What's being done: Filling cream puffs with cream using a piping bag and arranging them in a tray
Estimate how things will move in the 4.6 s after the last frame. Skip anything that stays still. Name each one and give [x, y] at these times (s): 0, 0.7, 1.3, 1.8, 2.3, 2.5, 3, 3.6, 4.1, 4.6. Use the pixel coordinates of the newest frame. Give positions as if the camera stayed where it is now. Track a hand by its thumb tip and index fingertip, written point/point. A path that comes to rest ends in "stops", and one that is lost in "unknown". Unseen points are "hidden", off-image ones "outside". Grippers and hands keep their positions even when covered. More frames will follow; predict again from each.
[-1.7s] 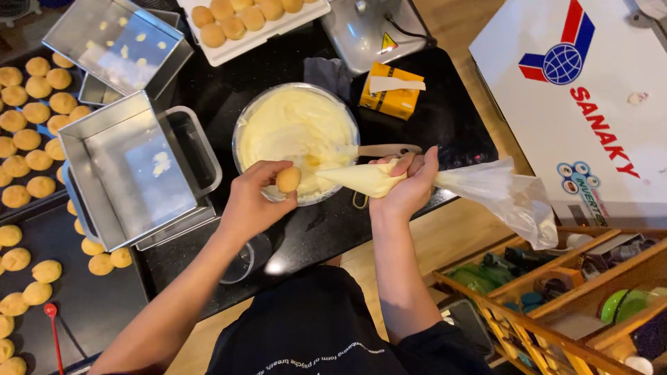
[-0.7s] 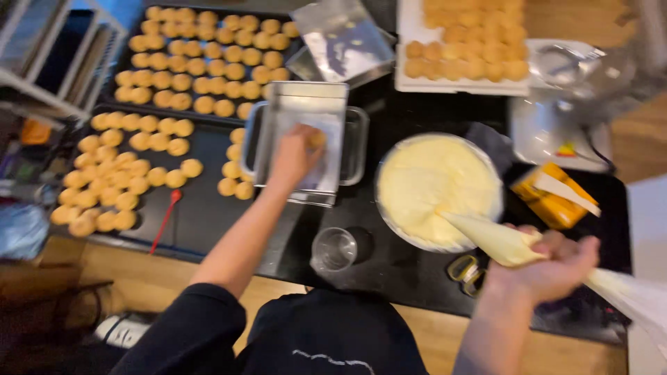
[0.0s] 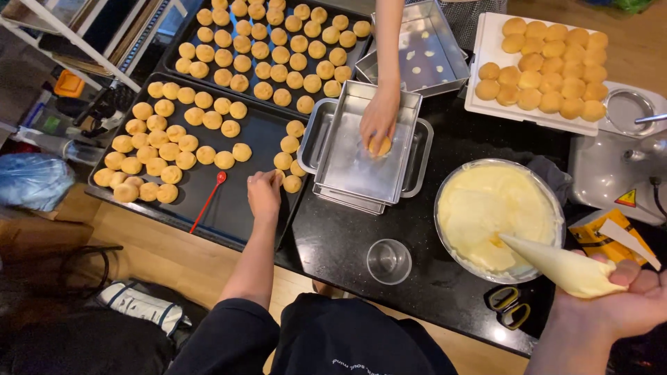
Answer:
piping bag of cream: [599, 283] [601, 264] [652, 296] [642, 286] [649, 290] [650, 290] [646, 285] [643, 282] [643, 290] [635, 298]
golden cream puff: [275, 178] [385, 183] [469, 223] [468, 227] [473, 227] [474, 227] [474, 227] [470, 229] [477, 230] [482, 235]
left hand: [277, 177]/[276, 173] [378, 186]/[377, 175] [462, 236]/[458, 203] [465, 242]/[458, 209] [470, 242]/[464, 210] [473, 241]/[467, 209] [473, 242]/[466, 210] [470, 242]/[462, 211] [479, 251]/[470, 212] [485, 256]/[477, 219]
right hand: outside/[644, 273] [653, 250]/[587, 254] outside/[618, 290] outside/[612, 282] outside/[619, 285] outside/[618, 284] outside/[612, 279] [661, 245]/[606, 275] [664, 256]/[613, 280] [645, 261]/[599, 285]

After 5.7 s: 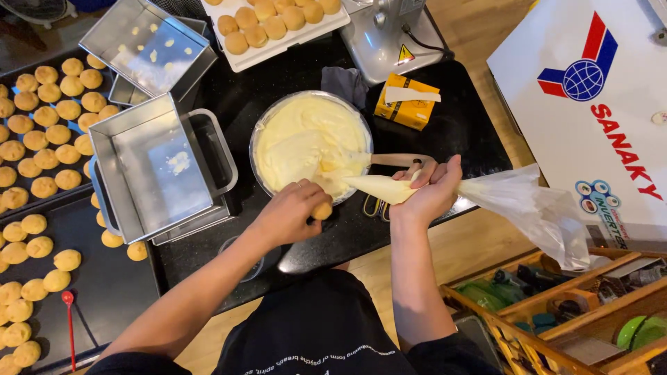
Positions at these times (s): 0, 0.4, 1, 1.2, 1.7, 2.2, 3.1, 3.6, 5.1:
piping bag of cream: [459, 189] [456, 184] [444, 177] [421, 172] [372, 160] [346, 153] [317, 152] [349, 137] [392, 143]
golden cream puff: [321, 209] [297, 189] [164, 165] outside outside outside outside outside hidden
golden cream puff: [138, 250] [138, 250] [138, 250] [138, 250] [133, 250] [122, 252] [187, 203] [223, 196] [269, 191]
left hand: [317, 224]/[328, 201] [305, 202]/[302, 176] [175, 174]/[155, 157] [125, 179]/[107, 162] [134, 252]/[134, 253] [117, 255]/[116, 252] [186, 220]/[179, 188] [233, 209]/[219, 180] [282, 207]/[263, 175]
right hand: [458, 157]/[435, 189] [456, 152]/[435, 185] [442, 144]/[425, 176] [433, 139]/[415, 170] [379, 124]/[370, 163] [347, 118]/[325, 154] [320, 116]/[301, 165] [334, 104]/[328, 155] [378, 112]/[373, 156]

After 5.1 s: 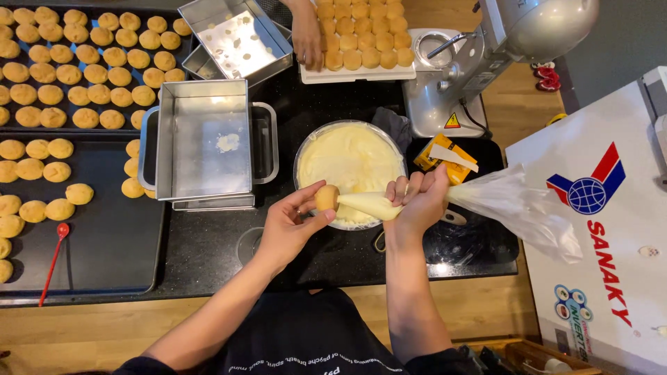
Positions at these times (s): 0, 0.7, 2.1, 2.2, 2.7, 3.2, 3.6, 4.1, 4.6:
piping bag of cream: [448, 195] [479, 229] [421, 163] [355, 156] [354, 164] [386, 174] [402, 174] [431, 223] [450, 261]
golden cream puff: [327, 198] [342, 218] [224, 144] [224, 144] [224, 144] [224, 144] [224, 144] hidden hidden
golden cream puff: [132, 187] [132, 187] [132, 187] [132, 187] [132, 187] [132, 187] [132, 187] [130, 186] [101, 186]
left hand: [332, 216]/[321, 182] [339, 230]/[345, 210] [350, 179]/[342, 126] [386, 167]/[382, 105] [387, 133]/[388, 131] [400, 184]/[392, 179] [123, 142]/[127, 140] [127, 182]/[128, 193] [93, 184]/[91, 181]
right hand: [445, 165]/[427, 199] [482, 201]/[457, 228] [381, 156]/[390, 166] [336, 155]/[350, 155] [371, 148]/[357, 153] [363, 167]/[352, 172] [398, 148]/[376, 168] [432, 205]/[402, 210] [448, 234]/[408, 234]

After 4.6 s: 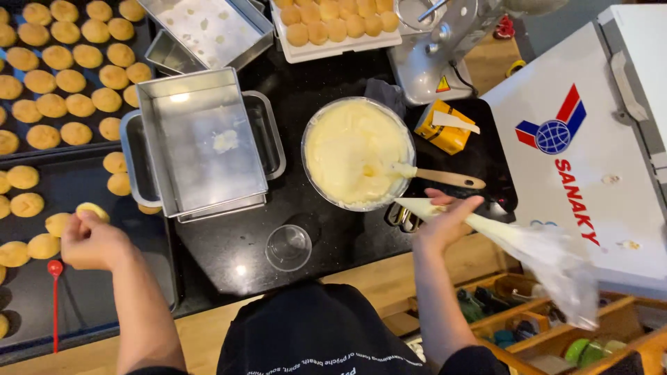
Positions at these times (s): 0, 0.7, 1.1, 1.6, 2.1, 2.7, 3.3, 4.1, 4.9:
piping bag of cream: [485, 226] [438, 170] [448, 178] [457, 176] [454, 180] [454, 178] [455, 174] [499, 214] [490, 209]
golden cream puff: [92, 214] [294, 191] [309, 188] [323, 188] [326, 190] [328, 189] [336, 183] [377, 189] [386, 201]
left hand: [82, 214]/[77, 210] [275, 197]/[284, 173] [301, 195]/[299, 172] [322, 191]/[315, 169] [328, 193]/[320, 173] [329, 191]/[322, 173] [342, 193]/[323, 167] [377, 193]/[371, 176] [382, 201]/[377, 186]
right hand: [479, 201]/[438, 208] [434, 137]/[403, 181] [439, 144]/[406, 187] [430, 137]/[408, 184] [424, 140]/[404, 190] [416, 140]/[398, 188] [434, 142]/[413, 181] [487, 182]/[466, 207] [463, 177]/[441, 205]

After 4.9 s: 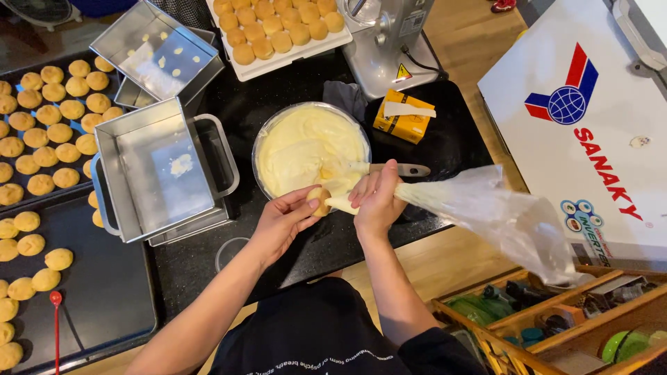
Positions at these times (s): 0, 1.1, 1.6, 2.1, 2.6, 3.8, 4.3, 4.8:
piping bag of cream: [427, 195] [453, 204] [449, 201] [447, 199] [449, 190] [344, 107] [299, 154] [228, 299]
golden cream puff: [318, 201] [326, 207] [331, 210] [281, 199] [222, 187] [145, 170] stops
left hand: [318, 201]/[319, 187] [330, 219]/[329, 191] [329, 221]/[338, 210] [333, 232]/[340, 225] [212, 179]/[215, 170] [360, 325]/[365, 290] [152, 224]/[156, 211] [214, 288]/[211, 261]
right hand: [394, 165]/[376, 198] [433, 172]/[411, 202] [430, 168]/[410, 199] [427, 168]/[406, 197] [428, 158]/[405, 186] [311, 100]/[304, 138] [239, 162]/[237, 209] [204, 285]/[227, 280]

